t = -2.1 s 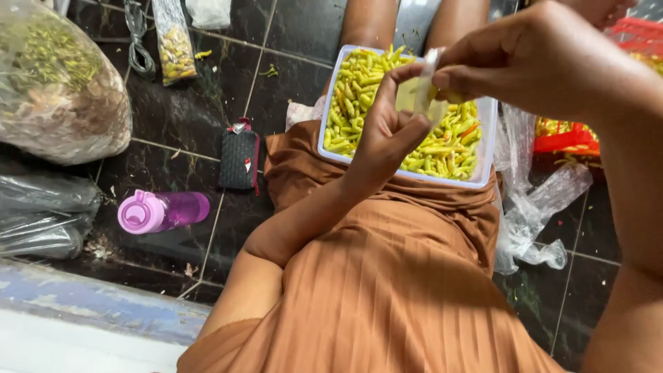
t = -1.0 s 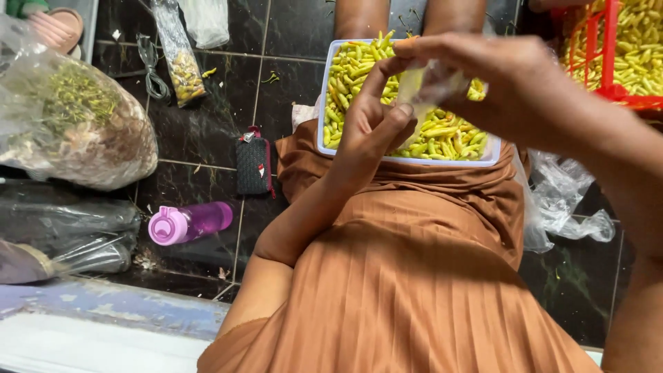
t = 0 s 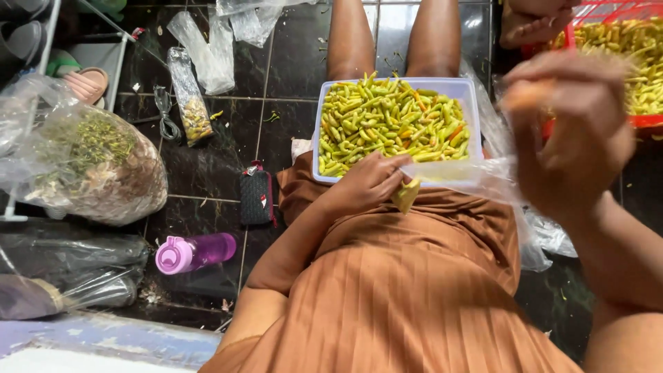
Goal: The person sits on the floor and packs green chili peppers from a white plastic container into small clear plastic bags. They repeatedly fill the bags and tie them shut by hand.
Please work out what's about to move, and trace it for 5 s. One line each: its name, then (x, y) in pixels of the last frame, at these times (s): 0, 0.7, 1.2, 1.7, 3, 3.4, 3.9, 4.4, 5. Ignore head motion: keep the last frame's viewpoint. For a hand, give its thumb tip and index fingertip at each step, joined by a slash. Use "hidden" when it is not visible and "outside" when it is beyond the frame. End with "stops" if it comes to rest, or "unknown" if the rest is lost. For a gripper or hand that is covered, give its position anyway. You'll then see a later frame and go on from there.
small clear plastic bag: (420, 182) (441, 202) (428, 135) (584, 303) (423, 152) (436, 162) (432, 157) (406, 141) (433, 167)
left hand: (402, 172)/(413, 160) (421, 207)/(429, 213) (433, 162)/(460, 154) (501, 285)/(525, 289) (414, 141)/(426, 132) (427, 157)/(430, 143) (427, 153)/(423, 143) (420, 160)/(412, 151) (415, 163)/(418, 156)
right hand: (516, 103)/(516, 101) (520, 207)/(522, 234) (438, 205)/(428, 219) (540, 221)/(515, 230) (421, 158)/(426, 142) (428, 160)/(432, 151) (422, 162)/(427, 152) (423, 160)/(432, 160) (415, 163)/(428, 160)

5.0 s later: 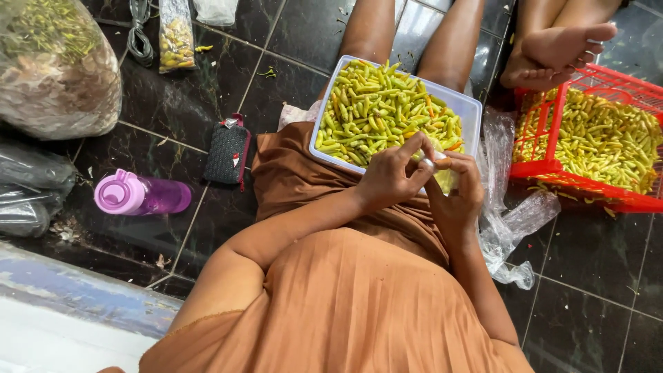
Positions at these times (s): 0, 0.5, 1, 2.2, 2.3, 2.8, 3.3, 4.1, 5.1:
small clear plastic bag: (441, 174) (441, 176) (441, 176) (422, 154) (423, 152) (422, 155) (413, 158) (398, 159) hidden
left hand: (425, 165)/(432, 159) (419, 168)/(422, 157) (425, 171)/(423, 163) (424, 175)/(420, 181) (420, 177)/(428, 170) (426, 176)/(431, 171) (409, 157)/(407, 157) (395, 153)/(395, 160) (315, 114)/(321, 122)
right hand: (424, 165)/(439, 166) (424, 170)/(441, 167) (429, 169)/(433, 166) (429, 169)/(429, 177) (428, 171)/(439, 171) (429, 172)/(451, 162) (413, 171)/(431, 190) (387, 169)/(415, 183) unknown

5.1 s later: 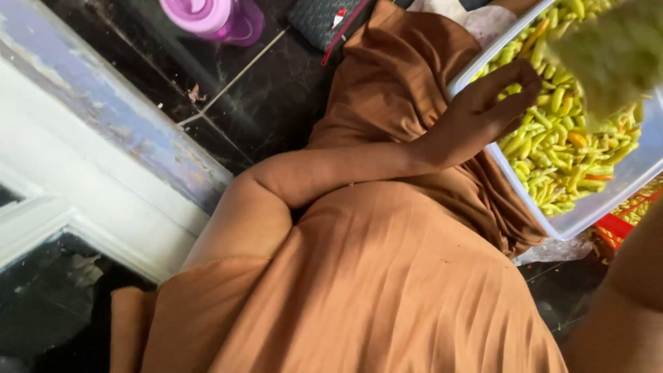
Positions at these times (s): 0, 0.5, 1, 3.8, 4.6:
left hand: (538, 93)/(529, 106) (524, 116)/(532, 117) (538, 98)/(536, 107) (570, 159)/(567, 172) (583, 177)/(603, 178)

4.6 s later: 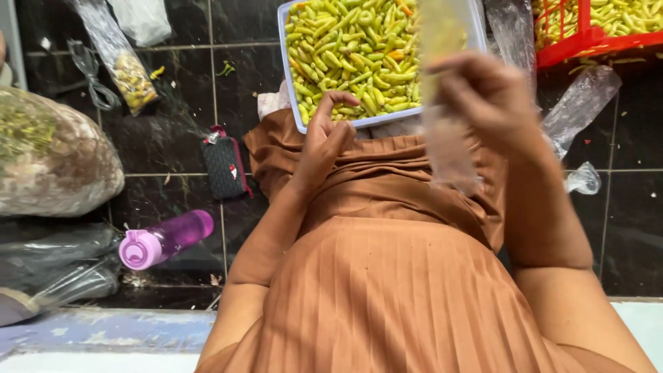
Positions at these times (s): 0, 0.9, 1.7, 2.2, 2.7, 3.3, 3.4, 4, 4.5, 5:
small clear plastic bag: (445, 98) (369, 119) (388, 68) (309, 84) (291, 92) (310, 107) (311, 106) (312, 86) (324, 89) (313, 60)
left hand: (351, 121)/(357, 110) (372, 147)/(375, 129) (365, 172)/(364, 138) (342, 153)/(339, 142) (318, 156)/(313, 123) (339, 147)/(343, 129) (337, 146)/(342, 126) (365, 116)/(374, 94) (370, 124)/(365, 134) (338, 112)/(346, 117)
right hand: (446, 82)/(432, 73) (390, 196)/(374, 164) (375, 135)/(362, 145) (334, 165)/(331, 155) (329, 107)/(326, 94) (327, 44)/(332, 18) (338, 56)/(344, 30) (398, 106)/(387, 73) (397, 93)/(388, 97) (382, 92)/(377, 101)

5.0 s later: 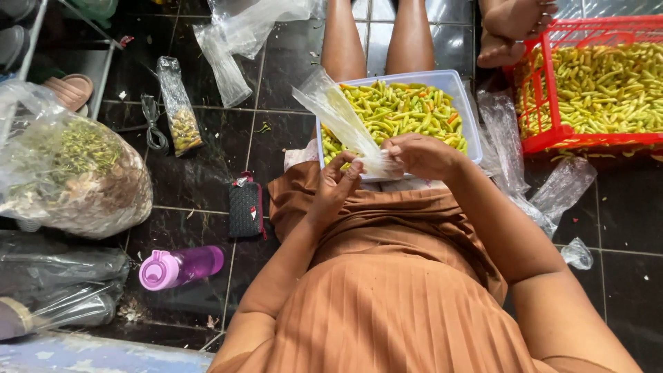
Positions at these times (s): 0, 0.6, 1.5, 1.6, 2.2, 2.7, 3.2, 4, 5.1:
small clear plastic bag: (345, 122) (347, 132) (335, 128) (336, 129) (321, 151) (332, 149) (337, 142) (339, 140) (349, 141)
handful of green chili peppers: hidden hidden hidden hidden hidden hidden (438, 110) (415, 124) (407, 125)
left hand: (361, 162)/(367, 167) (358, 159)/(360, 165) (355, 161)/(364, 156) (354, 160)/(365, 157) (356, 157)/(372, 147) (369, 147)/(379, 149) (382, 135)/(382, 147) (388, 134)/(376, 158) (392, 138)/(392, 142)
right hand: (396, 152)/(392, 159) (395, 124)/(371, 135) (382, 157)/(378, 147) (373, 163)/(367, 161) (378, 153)/(367, 141) (393, 154)/(388, 123) (428, 121)/(419, 114) (416, 116)/(404, 114) (421, 124)/(396, 106)

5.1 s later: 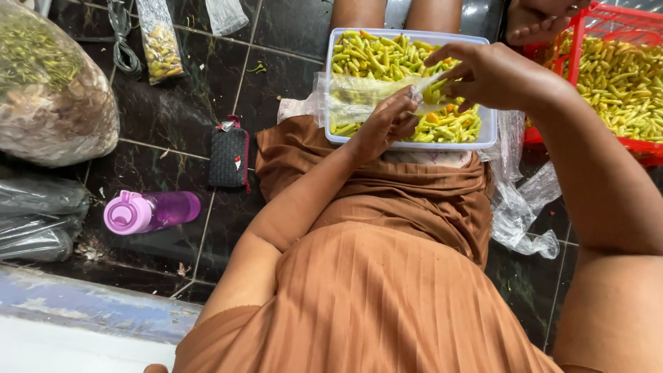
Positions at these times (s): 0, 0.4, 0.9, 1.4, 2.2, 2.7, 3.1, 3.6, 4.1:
small clear plastic bag: (368, 97) (365, 101) (353, 100) (357, 98) (359, 108) (359, 108) (362, 103) (360, 97) (356, 93)
handful of green chili peppers: hidden hidden hidden (447, 89) (428, 87) (425, 86) hidden hidden hidden
handful of green chili peppers: hidden hidden hidden hidden hidden hidden hidden (451, 96) (423, 95)
left hand: (418, 102)/(416, 107) (408, 100)/(409, 101) (404, 100)/(412, 95) (408, 102)/(397, 103) (407, 108)/(423, 92) (404, 102)/(408, 95) (404, 105)/(410, 101) (403, 105)/(404, 103) (405, 102)/(418, 102)
right hand: (452, 92)/(427, 66) (439, 71)/(420, 50) (428, 111)/(422, 76) (450, 90)/(444, 83) (433, 98)/(418, 73) (439, 98)/(429, 100) (432, 110)/(430, 79) (451, 94)/(449, 91) (429, 83)/(424, 83)

